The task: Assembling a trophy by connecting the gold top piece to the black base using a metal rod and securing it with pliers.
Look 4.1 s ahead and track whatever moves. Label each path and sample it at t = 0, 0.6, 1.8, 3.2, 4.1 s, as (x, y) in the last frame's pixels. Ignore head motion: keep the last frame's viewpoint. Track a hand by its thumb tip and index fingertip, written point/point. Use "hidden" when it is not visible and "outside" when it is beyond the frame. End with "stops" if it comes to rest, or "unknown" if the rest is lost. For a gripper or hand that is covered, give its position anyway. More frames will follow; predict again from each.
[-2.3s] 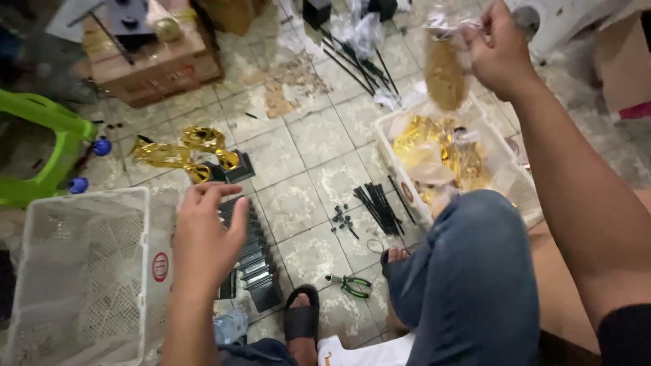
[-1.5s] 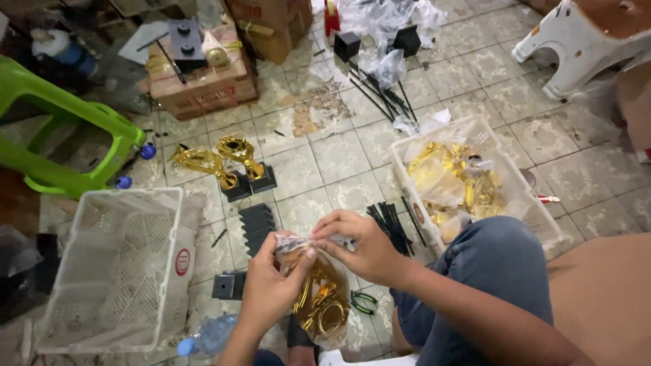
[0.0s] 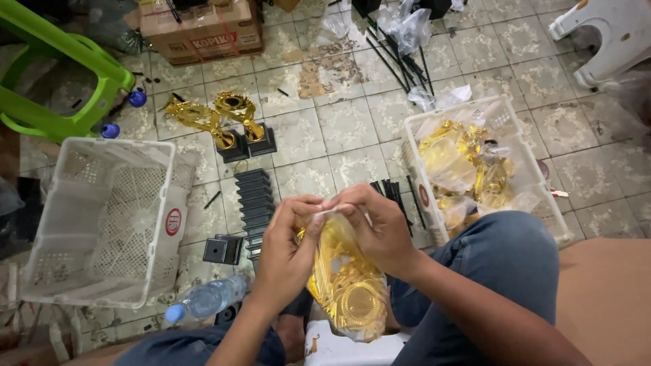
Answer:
clear plastic bag of gold trophy parts: (344, 269) (347, 283) (305, 223) (330, 228) (338, 221)
gold trophy top with crown: (348, 283) (350, 293) (313, 227) (325, 236) (336, 223)
left hand: (321, 217)/(322, 216) (328, 223)/(333, 225) (276, 194)/(253, 190) (325, 217)/(330, 211) (309, 218)/(311, 210)
right hand: (341, 210)/(332, 210) (341, 209)/(337, 219) (341, 203)/(343, 220) (329, 226)/(330, 208) (350, 197)/(347, 198)

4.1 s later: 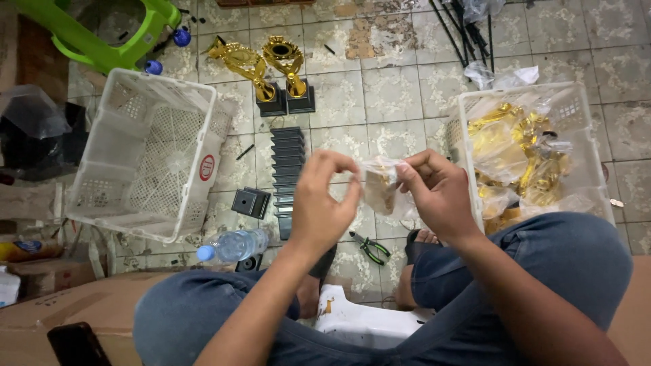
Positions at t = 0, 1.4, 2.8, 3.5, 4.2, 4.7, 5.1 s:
clear plastic bag of gold trophy parts: (384, 188) (377, 180) (391, 187) (359, 178) (385, 181) (412, 191) (449, 200)
gold trophy top with crown: (381, 190) (377, 182) (391, 194) (363, 163) (403, 160) (481, 132) (555, 98)
left hand: (354, 181)/(359, 173) (363, 189)/(351, 197) (393, 202)/(384, 190) (346, 152)/(332, 147) (371, 174)/(365, 154) (386, 202)/(386, 165) (358, 199)/(351, 183)
right hand: (401, 165)/(397, 166) (402, 166)/(400, 163) (438, 152)/(426, 133) (381, 195)/(373, 190) (444, 132)/(437, 126) (538, 99)/(526, 92) (595, 88)/(572, 73)

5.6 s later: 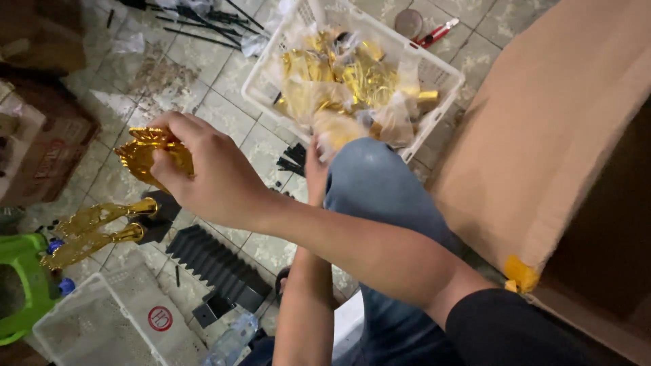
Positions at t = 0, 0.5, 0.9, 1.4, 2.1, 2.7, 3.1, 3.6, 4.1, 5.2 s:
clear plastic bag of gold trophy parts: (338, 130) (311, 159) hidden hidden hidden hidden hidden hidden hidden hidden
gold trophy top with crown: (153, 158) (176, 192) (172, 258) outside outside outside outside (127, 335) (89, 347) (70, 344)
thin black rod: hidden hidden hidden hidden hidden (179, 186) (211, 298) (185, 302) (192, 311) (197, 313)
left hand: (337, 151)/(319, 133) (185, 244)/(222, 222) (217, 309)/(226, 323) outside outside outside outside (122, 334)/(154, 316) (118, 335)/(145, 308) (113, 340)/(139, 308)
right hand: (154, 155)/(148, 140) (165, 151)/(157, 144) (154, 219)/(157, 221) (317, 180)/(329, 173) (336, 168)/(347, 160) (180, 180)/(174, 172) (186, 291)/(180, 282) (203, 307)/(174, 298) (210, 311)/(189, 309) (207, 313)/(198, 316)

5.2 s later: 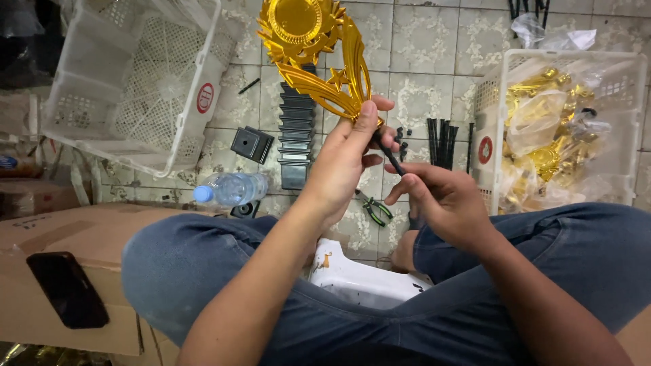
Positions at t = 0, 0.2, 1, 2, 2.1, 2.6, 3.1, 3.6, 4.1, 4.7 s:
gold trophy top with crown: (317, 51) (277, 48) (193, 77) (235, 72) (234, 74) (230, 78) (231, 75) (225, 76) (228, 77) (256, 71)
thin black rod: (397, 166) (381, 167) (345, 152) (364, 154) (364, 156) (365, 148) (362, 155) (361, 150) (365, 145) (381, 149)
left hand: (368, 104)/(391, 106) (334, 93)/(362, 92) (251, 92)/(282, 91) (290, 90)/(314, 92) (286, 92)/(312, 93) (284, 91)/(309, 92) (286, 91)/(311, 94) (284, 90)/(309, 91) (286, 89)/(314, 90) (329, 100)/(341, 83)
right hand: (410, 177)/(390, 168) (395, 192)/(384, 166) (397, 192)/(392, 181) (411, 194)/(410, 177) (405, 204)/(410, 182) (410, 184)/(411, 178) (406, 196)/(406, 182) (409, 192)/(405, 180) (416, 182)/(409, 176) (420, 174)/(407, 184)

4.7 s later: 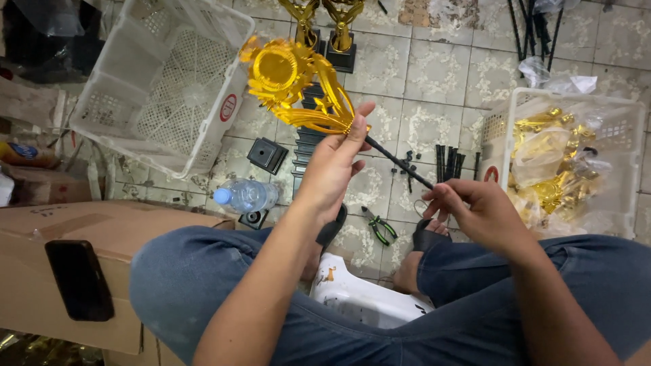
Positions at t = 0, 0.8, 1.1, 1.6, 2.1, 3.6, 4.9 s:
gold trophy top with crown: (297, 86) (310, 88) (307, 87) (301, 89) (301, 90) (295, 92) (312, 101)
left hand: (362, 117)/(371, 104) (362, 120)/(377, 112) (360, 118)/(376, 111) (359, 118)/(373, 109) (355, 116)/(370, 109) (351, 114)/(364, 108) (385, 132)/(385, 115)
right hand: (437, 193)/(423, 202) (419, 208)/(418, 195) (420, 203)/(419, 178) (419, 207)/(413, 189) (423, 204)/(426, 187) (428, 195)/(427, 191) (413, 186)/(410, 182)

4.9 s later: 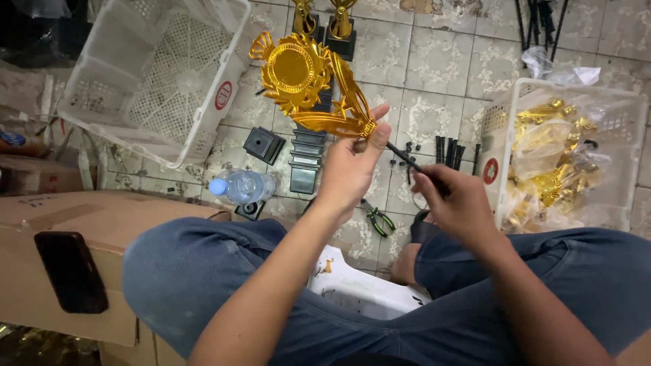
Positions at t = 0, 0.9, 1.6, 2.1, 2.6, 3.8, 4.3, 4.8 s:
gold trophy top with crown: (311, 88) (336, 83) (347, 94) (290, 91) (253, 90) (349, 58) (364, 104) (346, 84)
thin black rod: (415, 166) (425, 177) (411, 201) (341, 169) (297, 149) (384, 210) (401, 237) (402, 219)
small gold trophy stem in plastic wrap: hidden hidden hidden outside (572, 240) (590, 124) (422, 146) (422, 124)
left hand: (388, 121)/(387, 105) (349, 93)/(373, 84) (343, 130)/(374, 121) unknown
right hand: (414, 178)/(411, 174) (409, 178)/(403, 178) (394, 211)/(400, 225) (628, 171)/(638, 153) (538, 230)/(539, 226) (583, 128)/(598, 143) (418, 162)/(427, 151) (457, 150)/(445, 141)

